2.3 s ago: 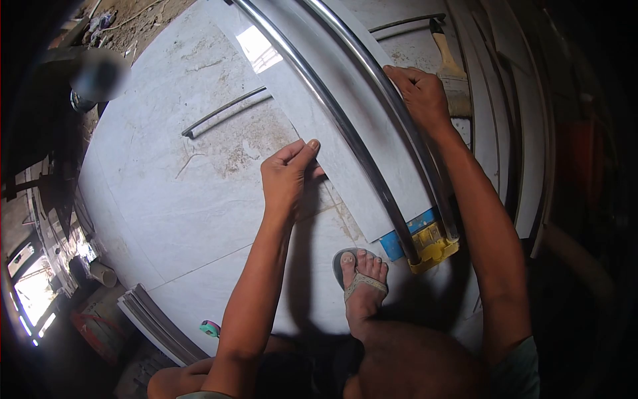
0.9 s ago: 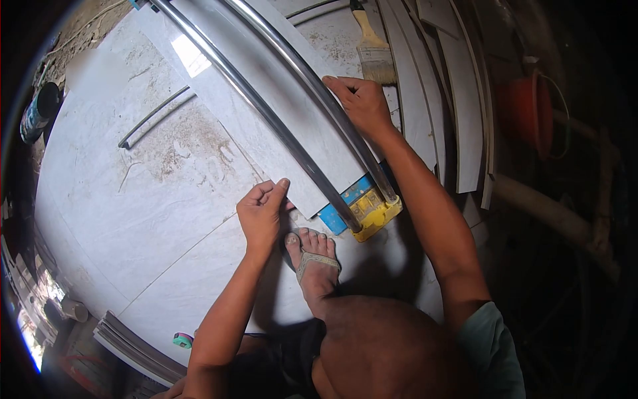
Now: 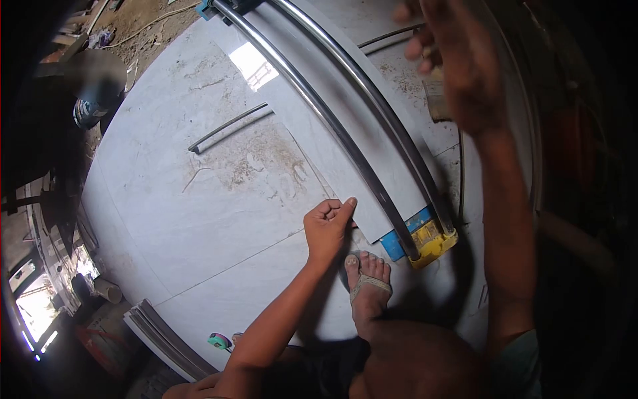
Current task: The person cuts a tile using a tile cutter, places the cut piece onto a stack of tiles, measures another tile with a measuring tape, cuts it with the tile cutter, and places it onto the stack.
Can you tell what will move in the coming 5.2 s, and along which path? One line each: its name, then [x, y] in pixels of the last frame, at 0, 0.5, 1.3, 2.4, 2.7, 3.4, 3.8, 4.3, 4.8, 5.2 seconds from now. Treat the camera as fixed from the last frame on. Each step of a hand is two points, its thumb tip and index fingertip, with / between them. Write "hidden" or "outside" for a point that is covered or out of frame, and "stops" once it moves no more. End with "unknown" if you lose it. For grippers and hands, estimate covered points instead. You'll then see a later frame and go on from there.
long white marble-look tile: [304, 115] [306, 118] [305, 111] [305, 110] [310, 121] [320, 128] stops
blue tile cutter sliding handle: hidden hidden outside [473, 253] [464, 263] [462, 268] [463, 266] [462, 262] stops
left hand: [352, 199]/[350, 210] [352, 200]/[350, 209] [352, 200]/[350, 209] [349, 203]/[350, 208] [350, 203]/[348, 208] [354, 204]/[349, 212] [354, 203]/[349, 212] [366, 220]/[360, 230] [369, 223]/[364, 236] [369, 221]/[365, 235]
right hand: [404, 6]/outside outside/[338, 19] outside/[355, 1] [473, 355]/[478, 348] [464, 347]/[470, 336] [463, 348]/[476, 351] [464, 351]/[475, 350] [463, 349]/[470, 342] [464, 351]/[473, 346] [465, 353]/[474, 348]

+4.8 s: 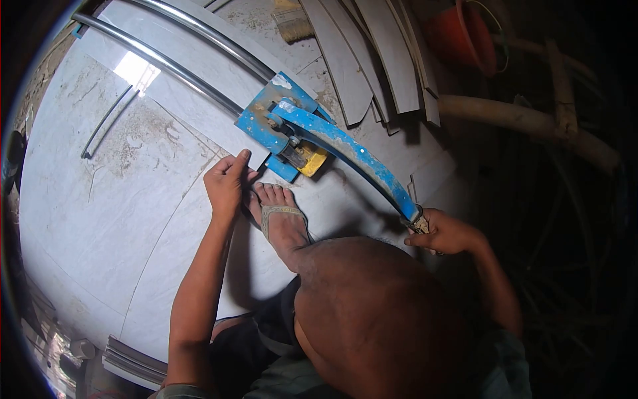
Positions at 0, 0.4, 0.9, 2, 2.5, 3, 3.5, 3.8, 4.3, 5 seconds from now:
long white marble-look tile: [174, 85] [175, 86] [174, 86] [170, 87] [171, 86] [172, 86] [171, 86] [172, 85] [157, 78] [155, 79]
blue tile cutter sliding handle: [357, 154] [359, 153] [359, 152] [361, 152] [363, 154] [360, 152] [361, 150] [362, 148] [364, 148] [205, 5]
right hand: [407, 245]/[414, 237] [409, 247]/[417, 239] [408, 246]/[417, 240] [402, 235]/[409, 228] [404, 233]/[411, 226] [403, 232]/[412, 224] [407, 230]/[412, 222] [407, 230]/[413, 221] [408, 227]/[412, 212] [237, 67]/[266, 61]

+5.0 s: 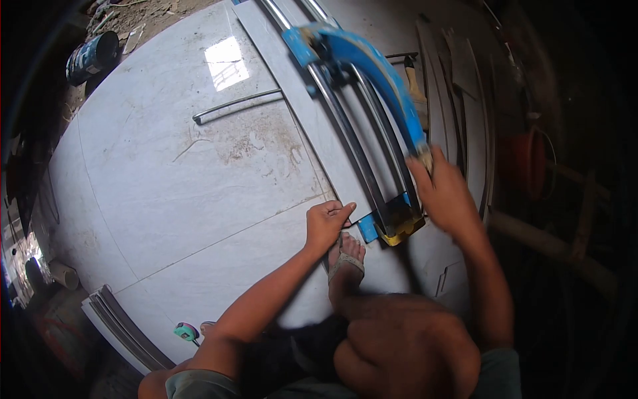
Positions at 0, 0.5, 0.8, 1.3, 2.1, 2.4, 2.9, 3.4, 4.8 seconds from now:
long white marble-look tile: [304, 100] [307, 101] [307, 101] [307, 102] [304, 100] [302, 96] [307, 107] [305, 110] [278, 115]
white tile offcut strip: hidden hidden hidden hidden hidden hidden [382, 91] [432, 94] [480, 124]
blue tile cutter sliding handle: [387, 75] outside outside outside outside outside stops
left hand: [353, 203]/[348, 217] [353, 204]/[347, 219] [354, 204]/[347, 218] [354, 205]/[346, 218] [354, 205]/[346, 220] [353, 206]/[347, 218] [342, 192]/[338, 194] [330, 188]/[328, 196] [288, 191]/[287, 209]
right hand: [413, 159]/[422, 160] [322, 24]/[341, 30] [317, 18]/[337, 21] outside outside/[348, 2] outside [377, 106]/[385, 122] [418, 87]/[421, 102] [492, 134]/[496, 141]

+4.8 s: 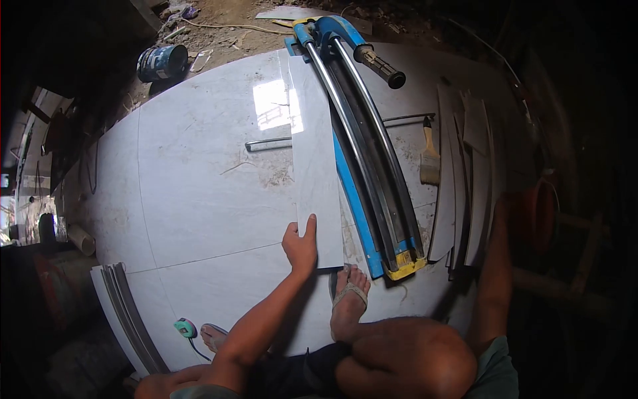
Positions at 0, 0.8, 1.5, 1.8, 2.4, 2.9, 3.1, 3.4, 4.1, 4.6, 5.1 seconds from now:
long white marble-look tile: [314, 155] [238, 165] [199, 162] [214, 161] [253, 160] [163, 114] [130, 148] [116, 191] [144, 272] [148, 310] [140, 314]
white tile offcut strip: [480, 175] [469, 163] [469, 163] [469, 163] [469, 163] [469, 163] [469, 163] [469, 163] hidden hidden hidden
left hand: [312, 217]/[308, 234] [247, 233]/[247, 251] [219, 237]/[226, 246] [233, 236]/[241, 249] [263, 236]/[265, 256] [141, 207]/[142, 218] [106, 253]/[105, 262] [113, 290]/[114, 295] [160, 330]/[163, 333] [170, 334]/[138, 320] [163, 345]/[138, 336]
right hand: [500, 189]/[504, 196] [499, 135]/[505, 138] [472, 90]/[465, 82] [334, 147]/[333, 147] [272, 205]/[270, 198] [232, 161]/[231, 148] [264, 170]/[262, 172] [273, 204]/[281, 203] [139, 219]/[150, 225] [146, 289]/[156, 290] [142, 308]/[150, 308]

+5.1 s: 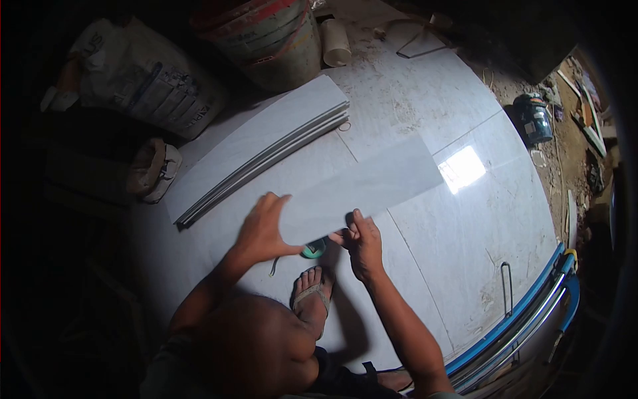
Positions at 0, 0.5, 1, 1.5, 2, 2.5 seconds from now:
long white marble-look tile: [334, 202] [257, 125] [259, 128] [261, 125] [266, 123] [266, 119]
left hand: [300, 246]/[288, 197] [234, 174]/[221, 132] [236, 174]/[227, 133] [242, 171]/[235, 120] [253, 163]/[245, 117] [259, 162]/[248, 120]
right hand: [354, 213]/[351, 219] [360, 265]/[364, 242] [361, 263]/[365, 242] [363, 262]/[365, 242] [361, 261]/[363, 243] [372, 249]/[381, 232]

